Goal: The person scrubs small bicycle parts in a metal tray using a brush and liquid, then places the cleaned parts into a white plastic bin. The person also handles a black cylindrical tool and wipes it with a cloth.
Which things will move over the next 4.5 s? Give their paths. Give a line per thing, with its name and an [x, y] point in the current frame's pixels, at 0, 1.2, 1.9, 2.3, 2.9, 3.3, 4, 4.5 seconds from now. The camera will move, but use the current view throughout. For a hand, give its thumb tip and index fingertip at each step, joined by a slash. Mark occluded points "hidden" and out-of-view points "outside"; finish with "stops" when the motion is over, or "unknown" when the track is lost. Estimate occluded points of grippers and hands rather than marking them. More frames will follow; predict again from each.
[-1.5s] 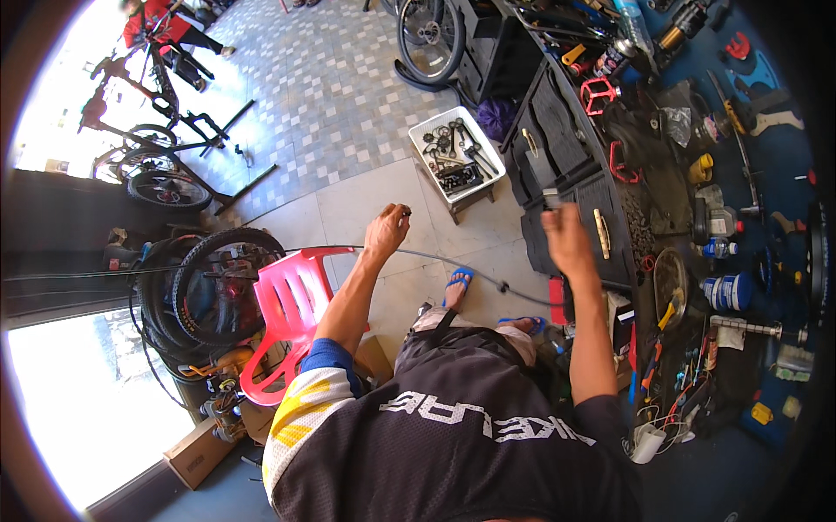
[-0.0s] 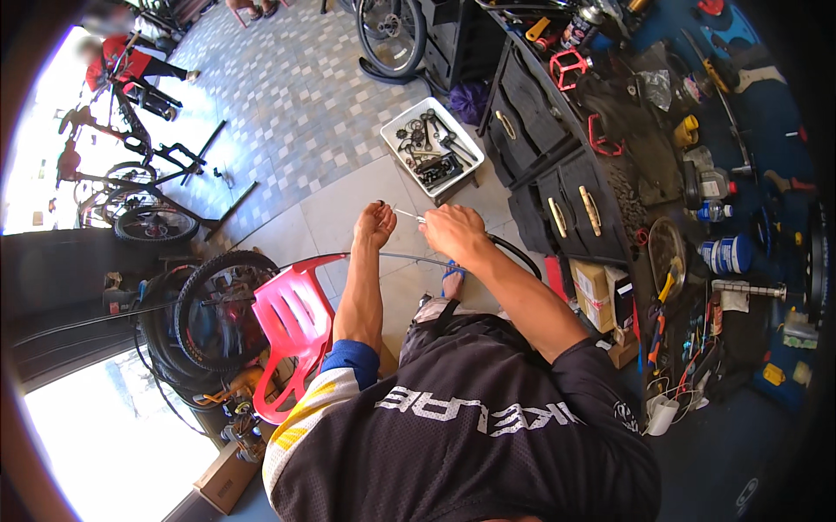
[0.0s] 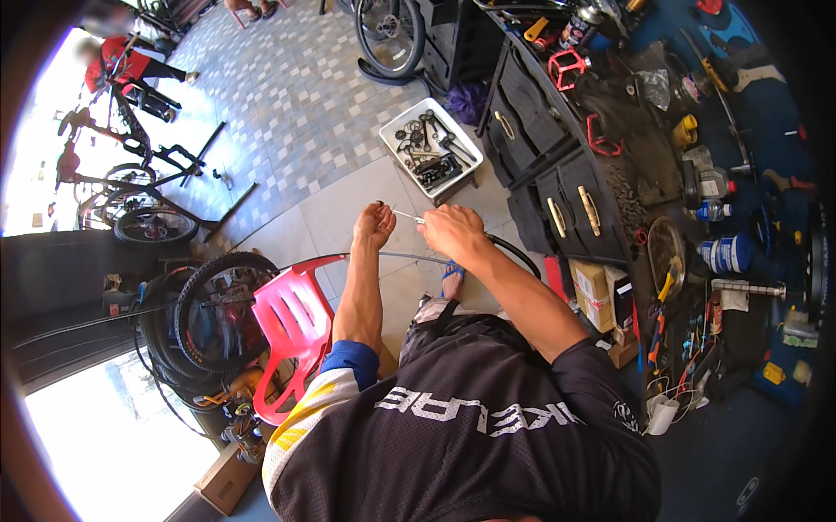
metal air blow gun with hose: [421, 221] [554, 274] [604, 288] [606, 277] [618, 281] stops
yellow-handled brush: [667, 283] [667, 283] [667, 283] [667, 283] [667, 283] [674, 275] [683, 276] [688, 270]
small black bicycle part: [381, 204] [426, 160] hidden hidden hidden hidden hidden hidden
left hand: [377, 201]/[381, 204] [435, 170]/[432, 166] [516, 148]/[511, 143] [649, 181]/[650, 175] [645, 185]/[648, 176] [662, 227]/[664, 219] [656, 235]/[659, 228] [654, 239]/[654, 231]
right hand: [425, 226]/[436, 231] [548, 274]/[552, 283] [591, 302]/[599, 291] [593, 275]/[594, 273] [612, 305]/[608, 310] [663, 288]/[670, 287] [674, 286]/[680, 285] [684, 254]/[676, 257]

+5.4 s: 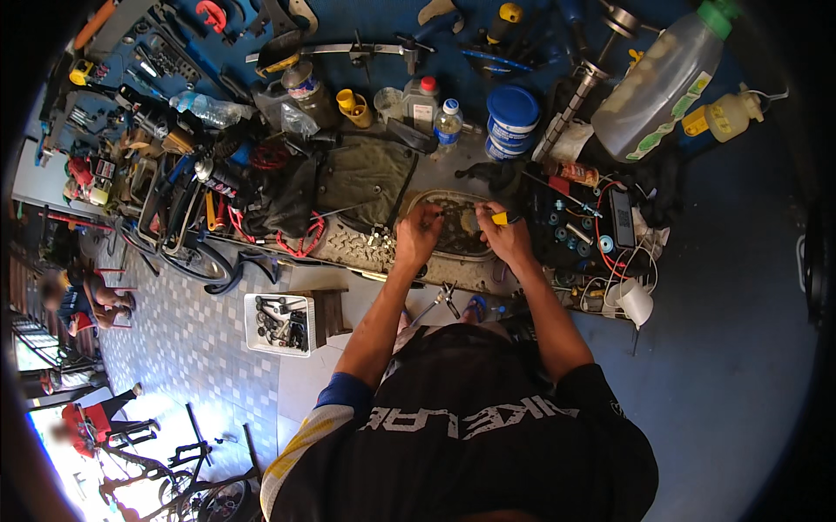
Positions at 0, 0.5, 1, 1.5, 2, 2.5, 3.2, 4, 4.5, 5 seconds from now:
yellow-handled brush: [496, 218] [485, 222] [481, 222] [492, 221] [478, 226] [484, 224] [491, 226] [486, 235] [488, 218] [483, 222]
right hand: [476, 213]/[478, 213] [464, 216]/[468, 216] [460, 212]/[468, 221] [473, 215]/[479, 221] [457, 218]/[460, 214] [464, 216]/[471, 217] [471, 222]/[477, 217] [471, 230]/[479, 226] [468, 209]/[471, 220] [462, 211]/[468, 219]

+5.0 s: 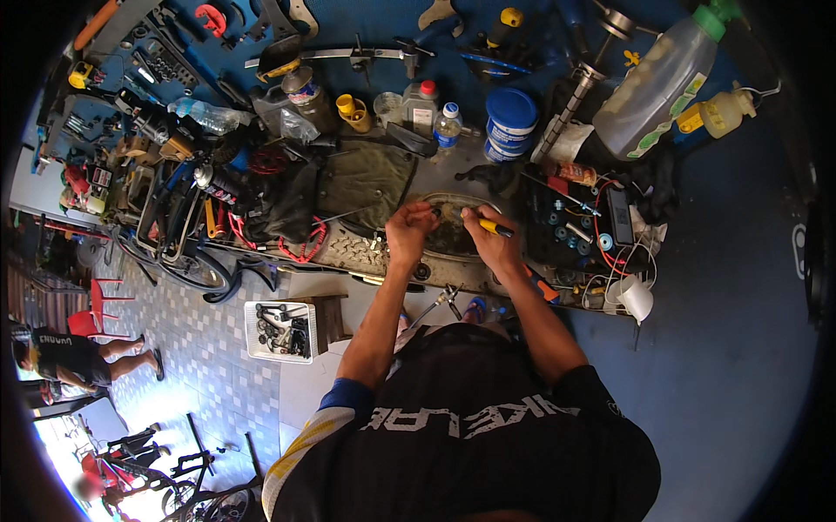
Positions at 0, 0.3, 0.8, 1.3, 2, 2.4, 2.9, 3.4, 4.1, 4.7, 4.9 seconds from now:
metal air blow gun with hose: [448, 296] [448, 296] [448, 296] [448, 296] [450, 282] [432, 261] [314, 328] [325, 441] [318, 440] [316, 442] [312, 449]
yellow-handled brush: [485, 223] [481, 225] [477, 243] stops
small dark metal bicycle part: [435, 211] [435, 208] [446, 210] [447, 217] [352, 290] [280, 405] [282, 426] [298, 415] [295, 413] [295, 421] [294, 423]
left hand: [430, 214]/[427, 204] [433, 215]/[432, 203] [444, 214]/[445, 204] [442, 217]/[440, 215] [349, 296]/[351, 289] [282, 411]/[280, 405] [281, 427]/[281, 423] [296, 416]/[295, 413] [295, 415]/[294, 412] [289, 421]/[292, 418] [290, 423]/[289, 421]
right hand: [464, 212]/[470, 220] [461, 217]/[469, 224] [496, 243]/[482, 220] [520, 256]/[513, 241] [440, 292]/[448, 272] [426, 247]/[424, 249] [320, 331]/[338, 318] [333, 438]/[336, 425] [326, 433]/[330, 421] [329, 432]/[332, 420] [324, 438]/[328, 426]

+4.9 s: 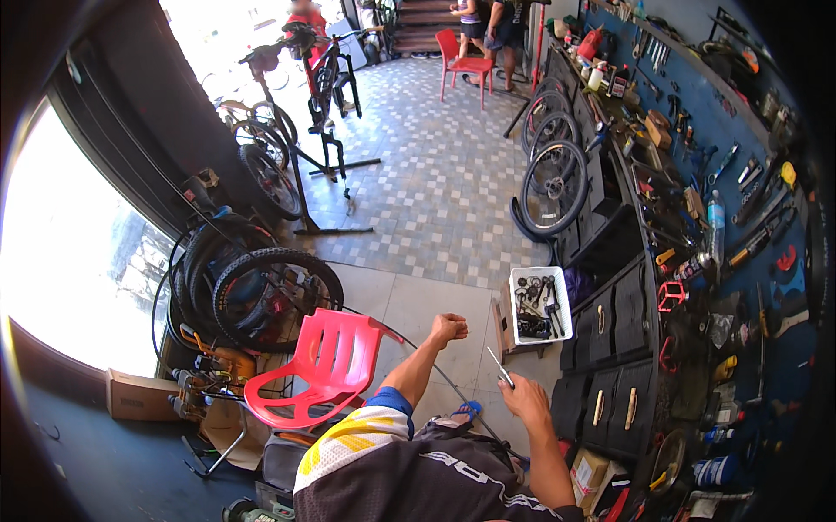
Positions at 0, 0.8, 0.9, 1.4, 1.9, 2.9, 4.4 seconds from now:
metal air blow gun with hose: [507, 377] [509, 374] [510, 374] [516, 377] [592, 411] [634, 418] [634, 418]
small dark metal bicycle part: [465, 325] [477, 322] [478, 322] [485, 325] [484, 345] [650, 390] [642, 324]
left hand: [465, 321]/[466, 319] [477, 318]/[475, 314] [478, 318]/[476, 314] [484, 320]/[482, 316] [484, 342]/[485, 340] [652, 393]/[648, 385] [644, 322]/[639, 320]
right hand: [501, 383]/[508, 384] [507, 378]/[512, 382] [507, 378]/[513, 382] [511, 379]/[515, 382] [564, 428]/[587, 418] [576, 470]/[577, 465] [644, 460]/[642, 459]

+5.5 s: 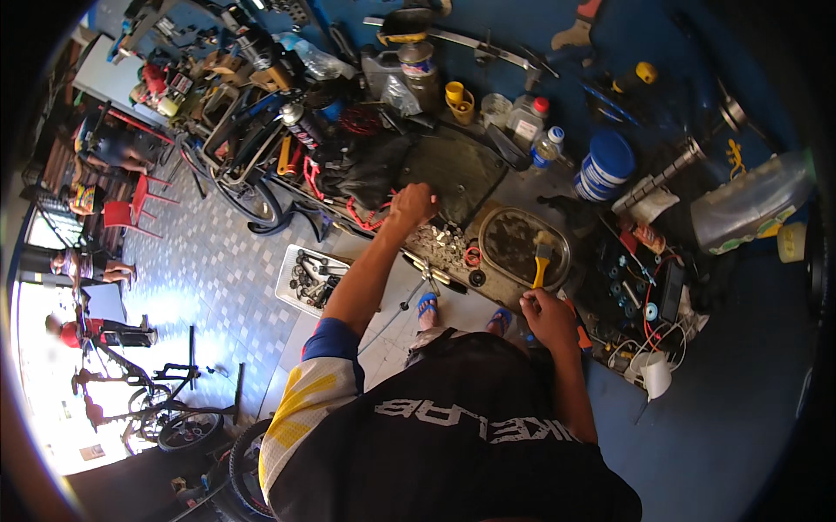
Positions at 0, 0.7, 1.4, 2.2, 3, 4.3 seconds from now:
small dark metal bicycle part: [435, 200] [456, 184] [403, 240] [380, 336] [299, 380] [322, 326]
left hand: [435, 201]/[426, 201] [449, 197]/[449, 195] [405, 244]/[411, 241] [375, 338]/[385, 333] [300, 381]/[308, 379] [319, 319]/[321, 317]
right hand: [523, 302]/[530, 298] [515, 293]/[520, 287] [408, 257]/[407, 238] [383, 342]/[376, 335] [300, 382]/[292, 380] [365, 378]/[368, 357]

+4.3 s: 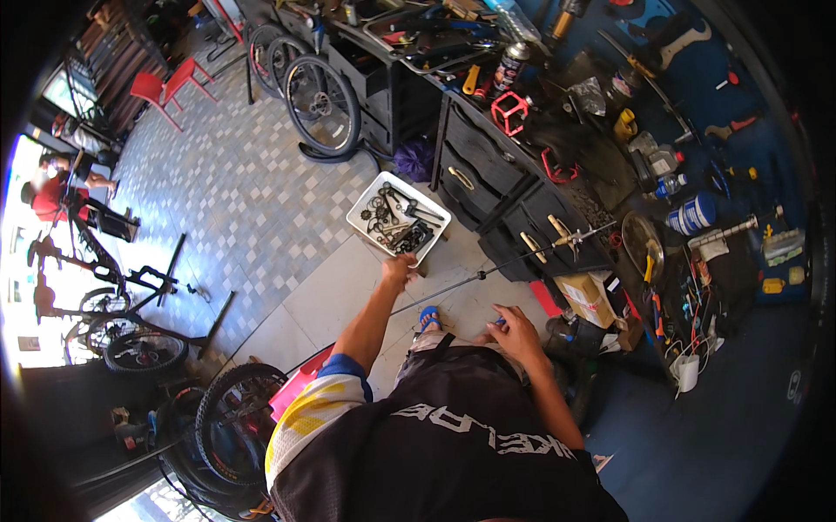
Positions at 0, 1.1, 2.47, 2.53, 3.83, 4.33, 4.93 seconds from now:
left hand: [413, 256]/[415, 254] [424, 297]/[424, 299] [551, 118]/[547, 113] [564, 107]/[558, 104] [477, 250]/[514, 226] [333, 387]/[343, 382] [225, 408]/[227, 400]
right hand: [490, 326]/[495, 305] [543, 304]/[544, 288] [598, 196]/[596, 182] [599, 188]/[597, 174] [565, 130]/[564, 116] [364, 293]/[352, 271] [231, 323]/[226, 307]

